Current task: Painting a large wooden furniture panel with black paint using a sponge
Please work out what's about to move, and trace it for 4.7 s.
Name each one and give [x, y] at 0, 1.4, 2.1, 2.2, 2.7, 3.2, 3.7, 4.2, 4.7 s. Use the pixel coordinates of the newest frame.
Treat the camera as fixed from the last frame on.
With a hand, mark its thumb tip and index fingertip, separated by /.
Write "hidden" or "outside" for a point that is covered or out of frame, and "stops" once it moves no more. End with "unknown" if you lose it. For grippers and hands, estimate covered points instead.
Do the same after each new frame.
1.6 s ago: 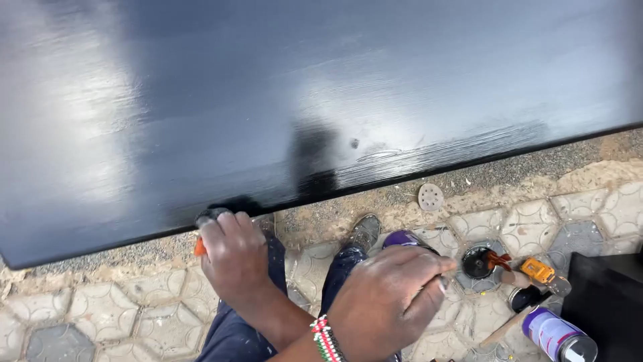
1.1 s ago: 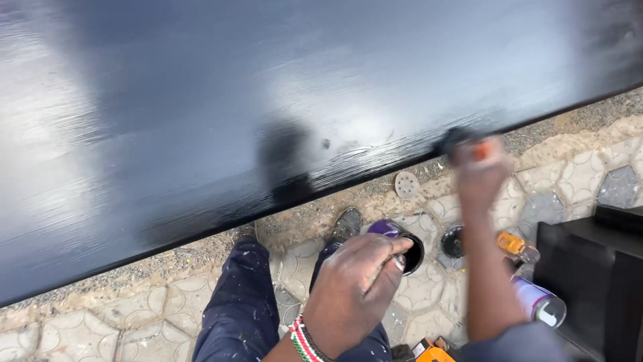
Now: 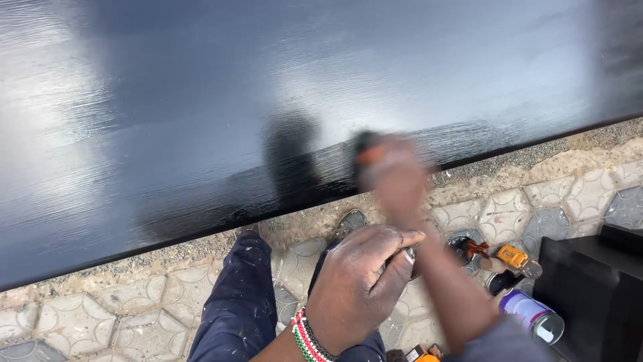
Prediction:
paint-soaked sponge pad wrapped in orange cloth: [368, 152] [397, 261] [385, 255] [387, 255] [384, 263] [396, 266] [465, 222] [403, 112] [482, 121]
left hand: [406, 254]/[422, 240] [406, 283]/[403, 269] [403, 276]/[395, 262] [400, 278]/[394, 262] [400, 280]/[391, 267] [412, 278]/[407, 270] [469, 272]/[486, 259] [373, 227]/[402, 213] [347, 229]/[367, 212]
right hand: [380, 163]/[377, 162] [396, 263]/[397, 268] [385, 255]/[384, 255] [387, 255]/[385, 255] [386, 261]/[387, 258] [399, 260]/[400, 260] [479, 220]/[466, 204] [396, 114]/[399, 128] [467, 131]/[468, 123]

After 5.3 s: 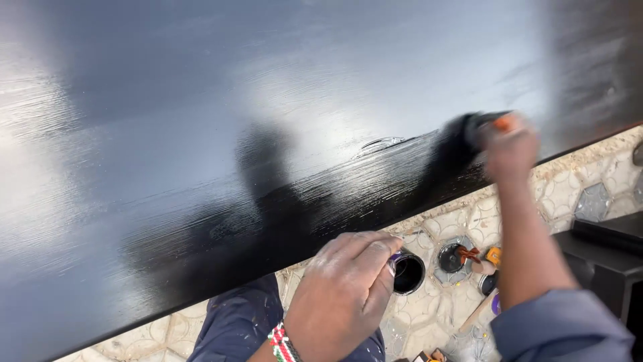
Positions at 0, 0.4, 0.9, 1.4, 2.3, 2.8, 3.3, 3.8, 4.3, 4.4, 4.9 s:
paint-soaked sponge pad wrapped in orange cloth: [489, 129] [194, 221] [237, 191] [445, 116] [411, 290] [387, 267] [392, 266] [388, 277] [445, 272] [470, 267] [390, 99]
left hand: [397, 269]/[408, 249] [438, 283]/[448, 248] [423, 262]/[429, 230] [403, 245]/[411, 223] [413, 307]/[415, 301] [401, 290]/[396, 283] [394, 292]/[389, 284] [397, 292]/[393, 285] [469, 289]/[463, 288] [487, 285]/[474, 287] [340, 212]/[348, 209]
right hand: [469, 128]/[467, 129] [242, 215]/[233, 219] [270, 179]/[274, 186] [437, 119]/[435, 118] [412, 286]/[416, 286] [386, 270]/[387, 270] [393, 268]/[391, 269] [391, 278]/[393, 273] [458, 261]/[442, 249] [483, 253]/[461, 236] [378, 98]/[384, 95]

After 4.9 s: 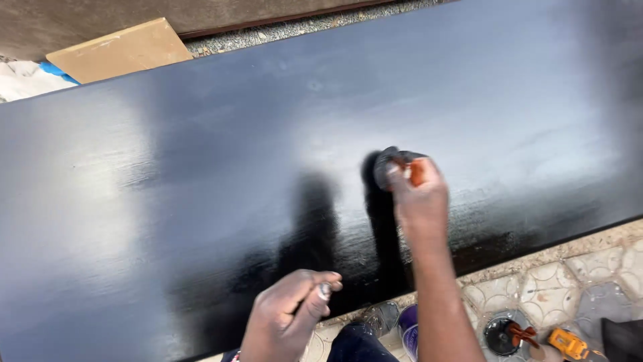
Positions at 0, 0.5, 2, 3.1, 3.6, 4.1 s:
paint-soaked sponge pad wrapped in orange cloth: [397, 169] hidden [502, 163] [317, 165] [182, 191] [324, 134]
left hand: [326, 286]/[339, 282] [225, 194]/[236, 173] [215, 93]/[228, 80] [228, 58]/[245, 49] [213, 56]/[230, 47] [158, 59]/[178, 51]
right hand: [384, 168]/[392, 165] [254, 220]/[257, 214] [485, 184]/[482, 184] [332, 172]/[323, 168] [215, 181]/[215, 182] [325, 146]/[327, 143]

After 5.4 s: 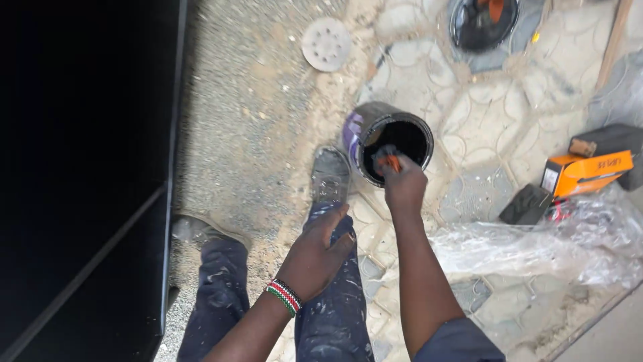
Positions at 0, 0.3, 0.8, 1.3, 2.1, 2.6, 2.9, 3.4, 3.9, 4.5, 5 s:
paint-soaked sponge pad wrapped in orange cloth: [388, 161] [377, 140] [381, 155] [383, 170] [390, 149] [382, 138] [388, 159] [394, 170] [291, 144] outside outside
left hand: [351, 237]/[348, 204] [377, 192]/[360, 168] [364, 185]/[351, 163] [352, 192]/[344, 169] [353, 197]/[347, 178] [353, 196]/[347, 175] [352, 198]/[347, 178] [344, 209]/[342, 186] outside unknown
right hand: [386, 167]/[385, 161] [379, 145]/[380, 141] [386, 148]/[385, 148] [387, 163]/[383, 158] [388, 154]/[388, 154] [384, 139]/[383, 141] [391, 152]/[395, 153] [388, 164]/[390, 164] [260, 167]/[263, 81] outside outside

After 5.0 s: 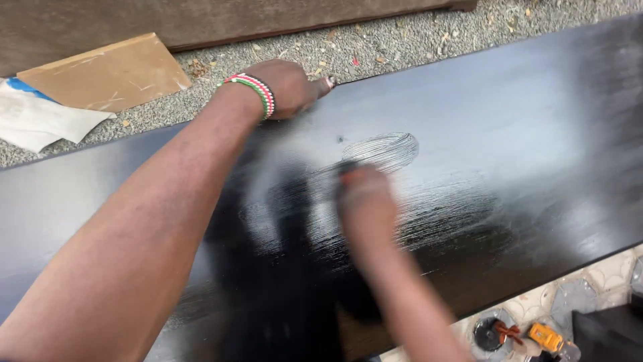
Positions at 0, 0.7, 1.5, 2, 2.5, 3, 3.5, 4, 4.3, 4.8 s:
paint-soaked sponge pad wrapped in orange cloth: [350, 174] [460, 143] [318, 152] [428, 111] [422, 89] [419, 83] [415, 77] [390, 134] [518, 100] [526, 275]
left hand: [330, 85]/[295, 105] [337, 95]/[304, 108] [333, 82]/[305, 95] [301, 30]/[301, 106] [191, 47]/[225, 3] outside/[147, 18] [396, 132]/[401, 140] [446, 131]/[441, 134] [458, 152]/[450, 153] [499, 287]/[502, 287]
right hand: [353, 174]/[352, 172] [439, 152]/[435, 152] [334, 147]/[334, 148] [414, 121]/[411, 119] [408, 97]/[406, 90] [154, 129]/[158, 125] [436, 84]/[427, 70] [421, 126]/[414, 124] [492, 109]/[487, 111] [512, 271]/[514, 263]

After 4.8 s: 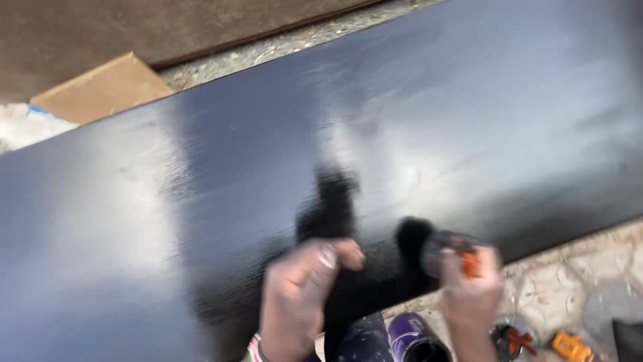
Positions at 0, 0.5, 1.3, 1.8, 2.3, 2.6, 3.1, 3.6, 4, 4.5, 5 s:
paint-soaked sponge pad wrapped in orange cloth: [453, 256] outside outside outside outside outside [473, 329] [464, 328] [466, 342] [465, 348] [466, 349]
open purple can of black paint: [418, 340] [418, 340] [421, 351] [429, 344] [481, 328] stops
left hand: [326, 253]/[352, 256] outside [391, 336]/[381, 327] [386, 348]/[389, 333] [446, 329]/[448, 317] [451, 352]/[434, 330] [464, 360]/[458, 339] [459, 356]/[453, 338] [457, 356]/[457, 344] stops
right hand: [436, 253]/[443, 244] outside outside outside outside outside [470, 333]/[472, 336] [464, 332]/[462, 333] [471, 345]/[475, 340] [471, 348]/[469, 343] [467, 339]/[472, 344]

